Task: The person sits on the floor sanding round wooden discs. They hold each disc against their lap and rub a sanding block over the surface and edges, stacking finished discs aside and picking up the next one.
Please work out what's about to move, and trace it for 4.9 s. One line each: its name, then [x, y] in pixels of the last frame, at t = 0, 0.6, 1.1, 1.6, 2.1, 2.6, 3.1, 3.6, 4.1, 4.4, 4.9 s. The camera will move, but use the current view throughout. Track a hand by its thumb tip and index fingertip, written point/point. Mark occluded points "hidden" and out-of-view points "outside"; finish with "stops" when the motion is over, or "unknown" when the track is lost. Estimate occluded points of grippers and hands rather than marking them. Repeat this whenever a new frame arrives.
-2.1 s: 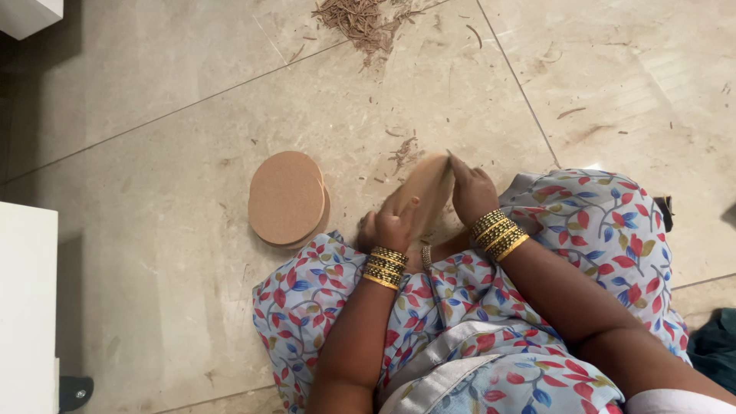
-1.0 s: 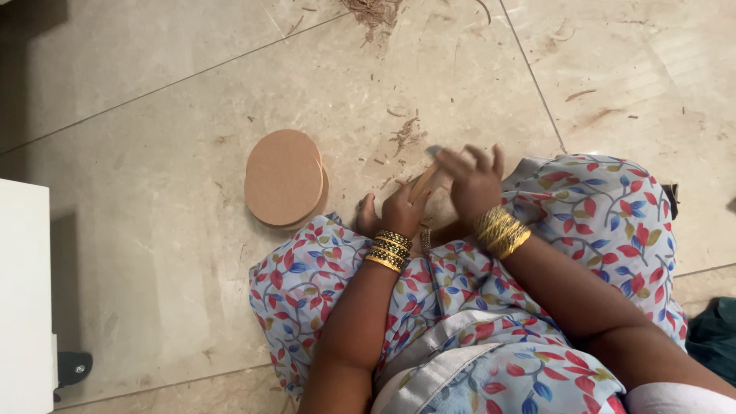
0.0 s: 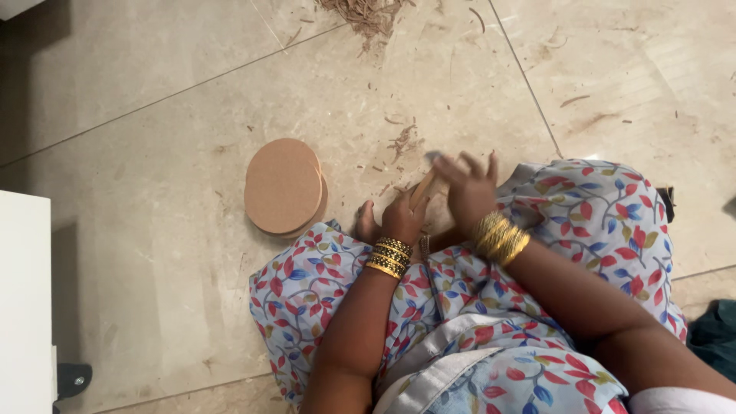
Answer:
small dark sandpaper piece: [434, 158] [417, 173] [425, 162] [439, 155] [443, 156] [419, 171] [443, 156] [420, 169] [461, 149] [416, 179] [440, 153]
right hand: [457, 178]/[431, 159] [447, 194]/[422, 181] [452, 180]/[427, 165] [465, 174]/[438, 157] [466, 175]/[442, 156] [448, 183]/[421, 170] [462, 174]/[446, 156] [442, 192]/[421, 176] [469, 167]/[456, 146] [440, 202]/[415, 186] [459, 169]/[439, 153]

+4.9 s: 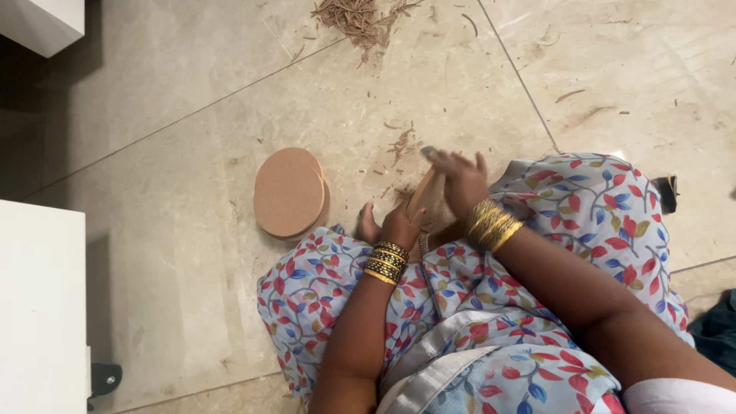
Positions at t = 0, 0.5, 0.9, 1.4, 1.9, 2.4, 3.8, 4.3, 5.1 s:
round wooden disc: [427, 197] [426, 191] [418, 198] [420, 200] [423, 198] [423, 201] [433, 190] [430, 200] [383, 173]
small dark sandpaper piece: [430, 153] [446, 154] [459, 153] [434, 160] [443, 155] [427, 162] [407, 188] [445, 155] [428, 199]
left hand: [424, 208]/[414, 192] [422, 210]/[412, 196] [412, 199]/[403, 187] [419, 204]/[406, 189] [420, 203]/[407, 191] [421, 204]/[408, 191] [421, 206]/[417, 201] [429, 206]/[422, 191] [355, 190]/[356, 183]
right hand: [449, 167]/[429, 153] [458, 165]/[445, 149] [466, 151]/[462, 152] [444, 161]/[440, 156] [439, 159]/[437, 153] [435, 160]/[436, 153] [412, 192]/[413, 183] [455, 157]/[455, 154] [425, 199]/[426, 205]

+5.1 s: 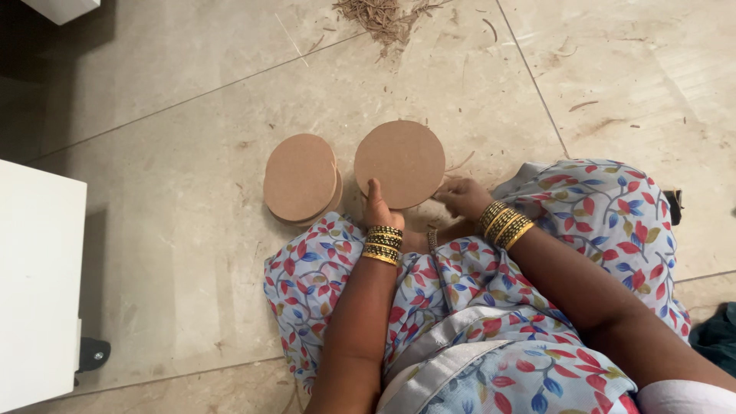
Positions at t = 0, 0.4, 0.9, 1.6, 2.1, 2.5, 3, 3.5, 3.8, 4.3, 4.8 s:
round wooden disc: [399, 164] [379, 168] [407, 174] [418, 180] [430, 175] [437, 164] [431, 175] [431, 179] [431, 178] [431, 165] [433, 168]
small dark sandpaper piece: [440, 193] [460, 168] [461, 163] [431, 164] [437, 143] [421, 154] [447, 138] [447, 148] [443, 149] [424, 156] [420, 168]
left hand: [371, 178]/[370, 172] [352, 180]/[350, 177] [399, 174]/[387, 165] [411, 177]/[403, 163] [434, 180]/[428, 161] [433, 182]/[428, 166] [432, 185]/[427, 168] [433, 189]/[430, 168] [433, 188]/[428, 170] [428, 184]/[423, 178] [426, 187]/[423, 182]
right hand: [438, 193]/[438, 199] [463, 175]/[462, 169] [471, 162]/[471, 159] [441, 170]/[440, 161] [447, 155]/[447, 143] [437, 160]/[433, 151] [458, 144]/[459, 134] [439, 162]/[446, 142] [438, 171]/[446, 141] [447, 179]/[429, 161] [439, 192]/[422, 173]

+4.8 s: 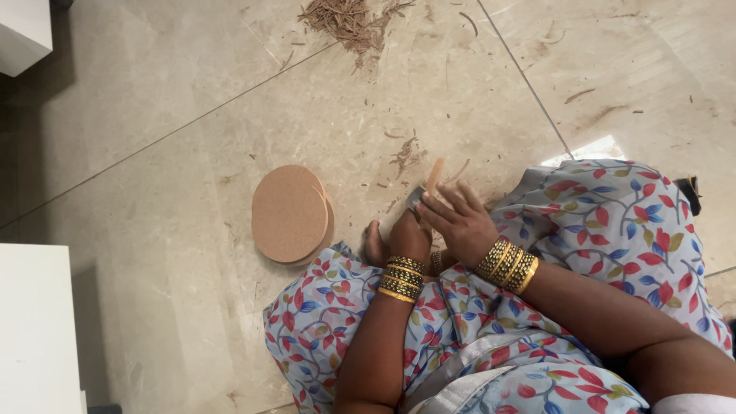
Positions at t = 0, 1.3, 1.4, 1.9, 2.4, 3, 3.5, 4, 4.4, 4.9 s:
round wooden disc: [429, 190] [435, 193] [439, 203] [432, 200] [424, 189] [432, 194] [435, 192] [432, 203] [432, 198] [434, 207]
small dark sandpaper piece: [416, 198] [426, 187] [445, 164] [429, 174] [420, 188] [414, 205] [417, 197] [441, 163] [435, 158] [446, 173]
left hand: [425, 212]/[421, 205] [433, 213]/[428, 200] [434, 217]/[434, 196] [431, 214]/[426, 198] [427, 212]/[417, 199] [428, 215]/[424, 207] [428, 218]/[424, 208] [431, 220]/[423, 197] [429, 219]/[422, 200] [439, 214]/[426, 205]
right hand: [440, 220]/[419, 203] [456, 204]/[430, 191] [468, 179]/[446, 165] [457, 192]/[433, 178] [447, 213]/[423, 199] [439, 221]/[415, 207] [442, 219]/[417, 204] [460, 180]/[438, 164] [463, 173]/[440, 156] [464, 193]/[443, 174]

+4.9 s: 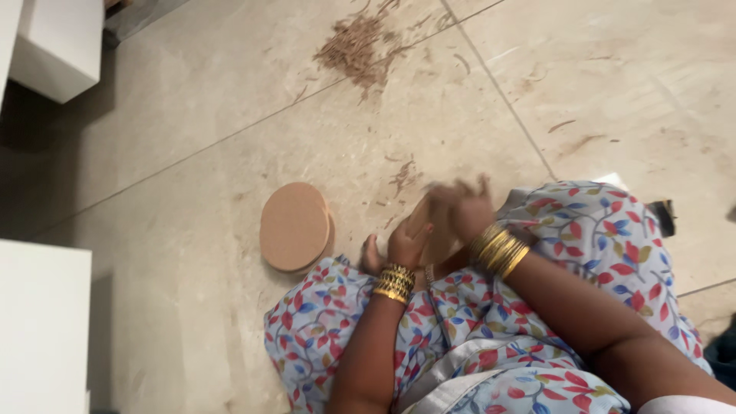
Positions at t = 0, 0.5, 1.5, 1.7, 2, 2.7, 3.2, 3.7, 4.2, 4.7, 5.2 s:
round wooden disc: [425, 221] [435, 214] [434, 212] [433, 207] [430, 216] [407, 203] [565, 111] [591, 120] stops
small dark sandpaper piece: [436, 190] [447, 178] [443, 176] [416, 199] [432, 176] [453, 202] [485, 175] [517, 149] [548, 123] [540, 133] [533, 134]
round wooden disc: [294, 230] [294, 230] [294, 230] [294, 230] [294, 230] [294, 230] [294, 230] [294, 230] [292, 225] [294, 228] [376, 213]
left hand: [430, 227]/[418, 219] [434, 222]/[426, 207] [431, 224]/[421, 211] [427, 223]/[419, 212] [429, 226]/[417, 213] [369, 216]/[380, 209] [393, 215]/[395, 211] [345, 205]/[341, 205] [311, 229]/[254, 245] [261, 235]/[269, 247] [354, 206]/[345, 214]
right hand: [452, 208]/[432, 190] [458, 192]/[442, 176] [460, 184]/[444, 176] [439, 214]/[416, 204] [453, 189]/[433, 174] [444, 198]/[445, 205] [589, 114]/[583, 122] [630, 114]/[616, 108] [552, 124]/[549, 114] [543, 130]/[540, 122] [539, 131]/[539, 123]

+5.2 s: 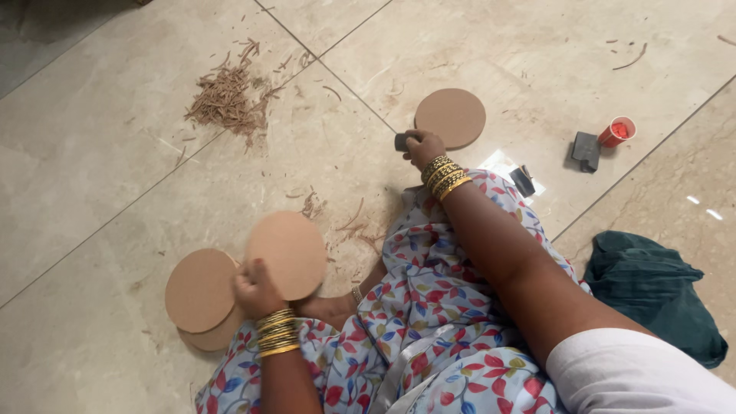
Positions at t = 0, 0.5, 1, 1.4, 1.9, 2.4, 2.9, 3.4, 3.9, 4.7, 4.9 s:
small dark sandpaper piece: [404, 141] [381, 155] [321, 218] [324, 243] [324, 239] [379, 168] [337, 206] [333, 214] [327, 230] [357, 201] [342, 206]
round wooden disc: [286, 255] [338, 254] [336, 255] [347, 239] [344, 237] [347, 244] [346, 245] [343, 249] [343, 253] [349, 240] [345, 243]
left hand: [260, 257]/[254, 267] [334, 260]/[321, 255] [339, 254]/[325, 246] [349, 257]/[336, 242] stops
right hand: [407, 138]/[405, 131] [389, 154]/[380, 148] [343, 231]/[321, 217] [347, 268]/[322, 248] [349, 245]/[324, 239] [377, 182]/[368, 163] [360, 221]/[336, 207] [359, 225]/[331, 219] [353, 238]/[329, 232] [360, 213]/[349, 199] [356, 215]/[337, 211]

